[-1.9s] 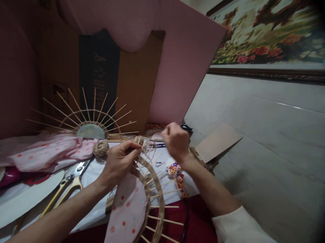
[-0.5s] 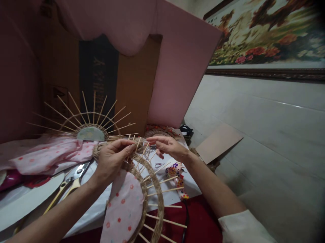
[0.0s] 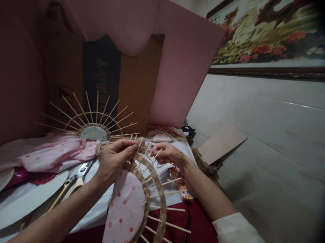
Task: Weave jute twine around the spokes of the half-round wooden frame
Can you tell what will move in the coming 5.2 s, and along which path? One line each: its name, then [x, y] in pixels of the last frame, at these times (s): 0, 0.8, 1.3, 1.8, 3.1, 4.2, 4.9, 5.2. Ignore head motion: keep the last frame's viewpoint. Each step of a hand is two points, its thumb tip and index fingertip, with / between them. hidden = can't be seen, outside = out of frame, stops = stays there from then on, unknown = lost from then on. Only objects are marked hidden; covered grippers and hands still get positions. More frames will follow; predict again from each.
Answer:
half-round spoked frame with pink dotted fabric: [138, 198] [139, 198] [136, 202] [136, 202] [137, 201] [137, 203] [136, 205] [137, 206]
strand of jute twine: [149, 152] [149, 156] [150, 157] [154, 150] [153, 154] [152, 140] [153, 145] [152, 141]
left hand: [139, 146]/[138, 144] [141, 153]/[141, 152] [138, 150]/[138, 156] [138, 151]/[136, 156] [132, 147]/[138, 151] [134, 150]/[137, 152] stops
right hand: [153, 155]/[153, 156] [154, 159]/[152, 160] [154, 159]/[153, 161] [161, 150]/[162, 153] [159, 155]/[159, 156] [159, 134]/[160, 137] [162, 146]/[162, 148] [160, 137]/[161, 140]

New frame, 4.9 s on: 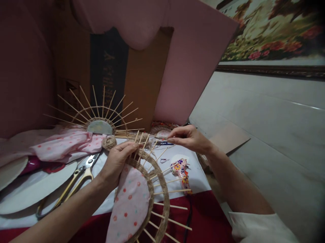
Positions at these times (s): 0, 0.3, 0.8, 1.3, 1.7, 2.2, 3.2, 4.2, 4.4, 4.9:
strand of jute twine: [159, 140] [158, 136] [154, 162] [157, 162] [160, 155] [161, 155] [162, 144] [156, 157] [160, 154] [162, 159]
left hand: [140, 145]/[142, 146] [141, 145]/[144, 146] [144, 147]/[144, 149] [147, 151]/[145, 150] [145, 147]/[143, 153] [147, 152]/[145, 148] [146, 152]/[145, 147] [149, 157]/[150, 151] stops
right hand: [168, 142]/[167, 143] [166, 133]/[166, 136] [167, 171]/[164, 177] [170, 172]/[168, 177] [174, 160]/[170, 162] [175, 160]/[172, 162] [170, 143]/[170, 145] [161, 160]/[159, 160] [167, 157]/[167, 159] [170, 165]/[171, 166]

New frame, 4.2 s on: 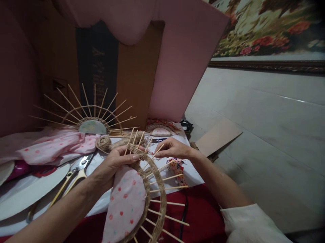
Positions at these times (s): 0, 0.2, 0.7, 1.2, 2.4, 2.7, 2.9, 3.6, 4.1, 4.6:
strand of jute twine: [151, 155] [155, 152] [157, 156] [154, 157] [159, 151] [158, 154] [158, 155] [159, 143] [156, 159] [160, 152]
right hand: [156, 158]/[155, 158] [162, 155]/[162, 156] [164, 162]/[165, 162] [160, 161]/[161, 164] [168, 153]/[168, 154] [166, 160]/[167, 159] [167, 160]/[167, 159] [167, 141]/[169, 143] [162, 169]/[165, 169] [172, 152]/[172, 154]

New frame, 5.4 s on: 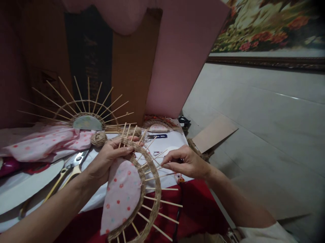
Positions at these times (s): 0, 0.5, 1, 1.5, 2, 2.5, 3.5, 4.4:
half-round spoked frame with pink dotted fabric: [134, 183] [129, 174] [124, 172] [132, 171] [135, 166] [134, 167] [140, 166] [139, 166]
strand of jute twine: [155, 159] [149, 146] [157, 142] [149, 148] [155, 148] [151, 149] [155, 148] [155, 147]
left hand: [136, 148]/[137, 137] [123, 141]/[125, 129] [118, 138]/[121, 125] [119, 138]/[119, 124] [118, 136]/[116, 127] [119, 137]/[117, 129] [124, 145]/[131, 141] [125, 147]/[125, 144]
right hand: [164, 166]/[163, 169] [157, 149]/[156, 152] [164, 143]/[167, 150] [149, 158]/[150, 154] [155, 153]/[149, 145] [151, 149]/[153, 155] [156, 147]/[158, 153] [156, 148]/[157, 154]

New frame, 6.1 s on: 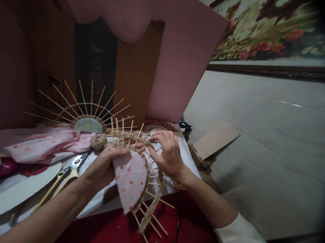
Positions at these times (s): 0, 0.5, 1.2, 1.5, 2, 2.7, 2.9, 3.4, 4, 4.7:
half-round spoked frame with pink dotted fabric: [140, 173] [140, 174] [142, 175] [141, 175] [142, 175] [136, 167] [135, 165] [134, 181] [138, 184] [140, 184]
strand of jute twine: [149, 144] [149, 144] [149, 143] [149, 143] [149, 143] [157, 143] [158, 145] [152, 153] stops
left hand: [132, 153]/[132, 154] [133, 152]/[137, 149] [133, 155]/[134, 156] [133, 155]/[135, 156] [133, 155]/[136, 152] [122, 147]/[130, 136] [121, 146]/[128, 136] [121, 159]/[125, 154] [126, 162]/[132, 152] [123, 158]/[127, 159]
right hand: [151, 147]/[151, 141] [149, 146]/[150, 142] [150, 145]/[150, 142] [149, 145]/[150, 142] [149, 145]/[150, 142] [168, 133]/[162, 141] [172, 133]/[156, 144] [166, 138]/[147, 154] [161, 147]/[153, 154] [159, 145]/[151, 152]

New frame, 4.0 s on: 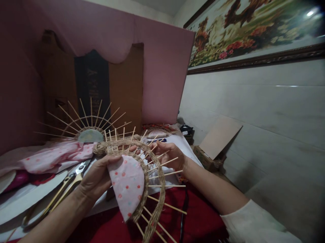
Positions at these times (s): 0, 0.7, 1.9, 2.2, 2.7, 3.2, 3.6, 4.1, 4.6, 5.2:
half-round spoked frame with pink dotted fabric: [138, 178] [140, 178] [138, 182] [138, 183] [139, 183] [138, 184] [139, 184] [140, 185] [138, 185] [121, 184]
strand of jute twine: [151, 146] [152, 148] [147, 149] [147, 150] [147, 150] [149, 150] [148, 148] [152, 144] [169, 151] hidden
floral-patterned hot glue gun: [178, 173] [178, 173] [178, 173] [178, 173] [178, 173] [178, 173] [178, 173] [178, 173] [178, 173] [176, 159]
left hand: [125, 159]/[130, 149] [121, 155]/[125, 155] [121, 157]/[125, 153] [122, 157]/[128, 151] [122, 158]/[127, 153] [122, 159]/[127, 152] [123, 158]/[128, 153] [124, 159]/[130, 153] [123, 158]/[130, 151] [104, 151]/[106, 147]
right hand: [155, 140]/[148, 148] [155, 141]/[148, 148] [155, 140]/[146, 150] [150, 157]/[148, 156] [151, 154]/[152, 155] [152, 155]/[153, 155] [153, 151]/[153, 152] [159, 137]/[157, 141] [179, 141]/[183, 146] [175, 161]/[176, 156]

